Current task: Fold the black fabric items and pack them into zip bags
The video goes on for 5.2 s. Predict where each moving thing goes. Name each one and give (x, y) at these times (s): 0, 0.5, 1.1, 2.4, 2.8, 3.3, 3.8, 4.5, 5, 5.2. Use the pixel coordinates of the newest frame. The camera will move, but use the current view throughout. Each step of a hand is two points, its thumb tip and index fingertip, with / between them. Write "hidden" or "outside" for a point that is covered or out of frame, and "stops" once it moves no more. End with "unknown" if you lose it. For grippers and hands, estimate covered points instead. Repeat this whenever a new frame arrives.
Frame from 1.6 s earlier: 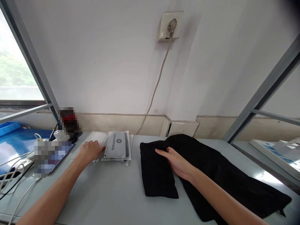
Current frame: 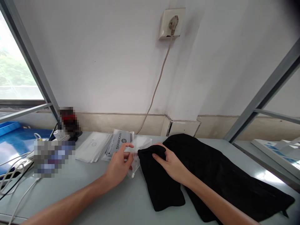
small folded black fabric: (160, 178) (162, 180) (162, 185) (159, 189) (159, 185) (166, 190) (172, 190) (162, 179) (159, 172) (151, 160)
frosted zip bag with logo: (137, 155) (137, 146) (129, 160) (133, 154) (134, 151) (141, 158) (142, 161) (138, 154) (136, 155) (127, 145)
left hand: (134, 152)/(133, 150) (140, 162)/(147, 155) (136, 164)/(145, 162) (139, 164)/(149, 166) (139, 166)/(154, 166) (139, 155)/(130, 138) (144, 164)/(142, 160) (141, 156)/(139, 152) (140, 157)/(140, 155) (134, 146)/(132, 146)
right hand: (152, 153)/(150, 151) (150, 154)/(152, 158) (147, 158)/(150, 164) (149, 153)/(149, 155) (151, 153)/(146, 147) (149, 156)/(144, 153) (148, 157)/(147, 153) (150, 154)/(150, 153) (150, 156)/(148, 157) (151, 154)/(151, 155)

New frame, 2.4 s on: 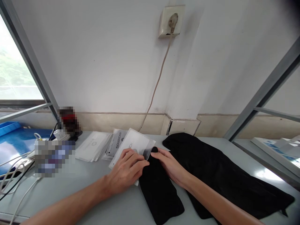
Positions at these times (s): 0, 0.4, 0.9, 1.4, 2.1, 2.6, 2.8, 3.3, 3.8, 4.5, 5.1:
small folded black fabric: (159, 187) (159, 184) (166, 189) (172, 189) (162, 178) (159, 171) (150, 159) (151, 161) (147, 154) (155, 148) (155, 148)
frosted zip bag with logo: (132, 153) (134, 150) (141, 158) (143, 161) (137, 153) (136, 154) (126, 144) (128, 146) (125, 145) (135, 155) (135, 156)
left hand: (139, 163)/(149, 165) (139, 165)/(153, 165) (139, 154)/(130, 137) (144, 163)/(142, 159) (141, 155)/(139, 151) (140, 156)/(140, 155) (133, 146)/(132, 145) (134, 148)/(133, 147) (132, 145)/(131, 144) (140, 157)/(140, 154) (140, 157)/(139, 157)
right hand: (149, 152)/(149, 155) (151, 152)/(146, 146) (149, 155)/(144, 152) (148, 156)/(147, 152) (150, 154)/(150, 152) (150, 155)/(148, 156) (150, 153)/(151, 154) (150, 153)/(150, 154) (149, 155)/(149, 146) (157, 143)/(158, 140) (157, 143)/(158, 141)

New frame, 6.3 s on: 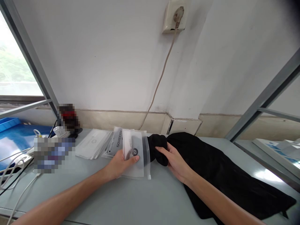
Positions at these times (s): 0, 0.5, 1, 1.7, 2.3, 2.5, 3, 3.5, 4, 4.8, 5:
small folded black fabric: (155, 149) (155, 150) (155, 150) (155, 151) (154, 154) (153, 152) (145, 147) (142, 141) (159, 149) (161, 165) (156, 161)
frosted zip bag with logo: (135, 154) (137, 155) (137, 155) (137, 155) (133, 151) (132, 151) (125, 144) (124, 142) (140, 157) (137, 164) (134, 159)
left hand: (140, 156)/(137, 159) (140, 158)/(137, 161) (140, 159)/(138, 161) (140, 158)/(138, 160) (137, 150)/(137, 151) (136, 149)/(135, 150) (128, 141)/(127, 141) (127, 141)/(127, 139) (136, 148)/(138, 155) (141, 157)/(138, 160) (138, 152)/(135, 150)
right hand: (155, 145)/(155, 146) (154, 147)/(153, 146) (154, 147)/(152, 145) (153, 148)/(152, 146) (154, 152)/(155, 152) (154, 148)/(154, 147) (152, 152)/(147, 162) (152, 154)/(144, 155) (160, 146)/(160, 142) (158, 158)/(156, 159) (155, 157)/(157, 160)

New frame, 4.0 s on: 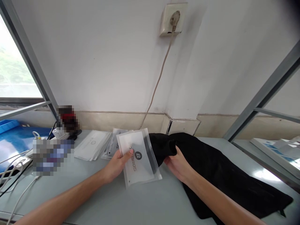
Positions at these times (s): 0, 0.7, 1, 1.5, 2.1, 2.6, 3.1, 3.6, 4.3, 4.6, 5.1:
small folded black fabric: (158, 150) (160, 165) (155, 161) (157, 168) (155, 177) (161, 177) (154, 171) (154, 167) (145, 157) (147, 158) (149, 164)
frosted zip bag with logo: (139, 157) (137, 165) (133, 159) (133, 163) (133, 173) (142, 177) (137, 169) (137, 167) (132, 160) (134, 161) (136, 166)
left hand: (135, 149)/(137, 155) (140, 158)/(137, 161) (137, 153)/(134, 151) (132, 146)/(136, 153) (137, 151)/(137, 153) (142, 165)/(143, 164) (141, 159)/(140, 157) (142, 164)/(141, 159) (137, 153)/(135, 148) (140, 157)/(139, 151) (142, 160)/(141, 152)
right hand: (159, 147)/(158, 143) (157, 159)/(155, 160) (154, 158)/(156, 160) (153, 163)/(158, 169) (150, 173)/(150, 172) (152, 172)/(151, 171) (152, 169)/(160, 171) (160, 164)/(164, 162) (150, 157)/(149, 144) (154, 151)/(151, 145) (153, 146)/(154, 152)

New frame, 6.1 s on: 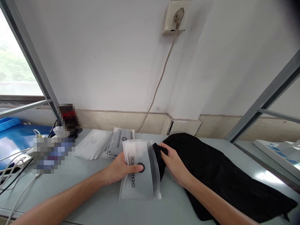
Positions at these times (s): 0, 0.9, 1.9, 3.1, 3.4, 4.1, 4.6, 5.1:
small folded black fabric: (152, 168) (150, 171) (150, 170) (149, 173) (149, 173) (149, 171) (147, 164) (150, 168)
left hand: (144, 167)/(144, 158) (145, 168)/(143, 160) (145, 164)/(142, 160) (143, 165)/(142, 162) (144, 165)/(141, 163) (144, 164)/(142, 162) (140, 157)/(137, 157) (141, 157)/(141, 156)
right hand: (153, 147)/(153, 151) (151, 150)/(149, 154) (151, 150)/(148, 151) (150, 151)/(148, 153) (150, 150)/(147, 153) (151, 150)/(148, 151) (157, 146)/(154, 147) (151, 153)/(153, 154)

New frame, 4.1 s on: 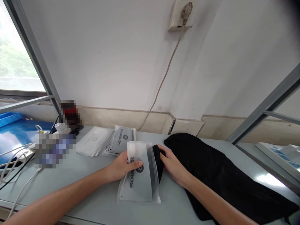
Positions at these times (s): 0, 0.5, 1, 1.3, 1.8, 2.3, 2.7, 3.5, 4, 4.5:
small folded black fabric: (150, 170) (148, 162) (151, 167) (150, 159) (147, 167) (146, 166) (149, 170) (147, 160) (147, 158) (145, 169)
frosted zip bag with logo: (139, 171) (137, 165) (142, 172) (139, 162) (135, 167) (135, 164) (140, 170) (138, 162) (142, 158) (143, 169)
left hand: (146, 162)/(143, 160) (142, 155)/(138, 155) (143, 156)/(142, 155) (133, 143)/(138, 149) (143, 154)/(139, 152) (139, 149)/(139, 150) (148, 169)/(145, 150) (136, 146)/(138, 152) (136, 145)/(137, 153) (144, 159)/(145, 162)
right hand: (152, 149)/(149, 150) (158, 145)/(156, 146) (152, 152)/(155, 153) (154, 150)/(154, 150) (154, 147)/(152, 153) (150, 152)/(151, 160) (153, 149)/(152, 153) (152, 153)/(150, 149) (154, 150)/(153, 148) (152, 165)/(146, 160)

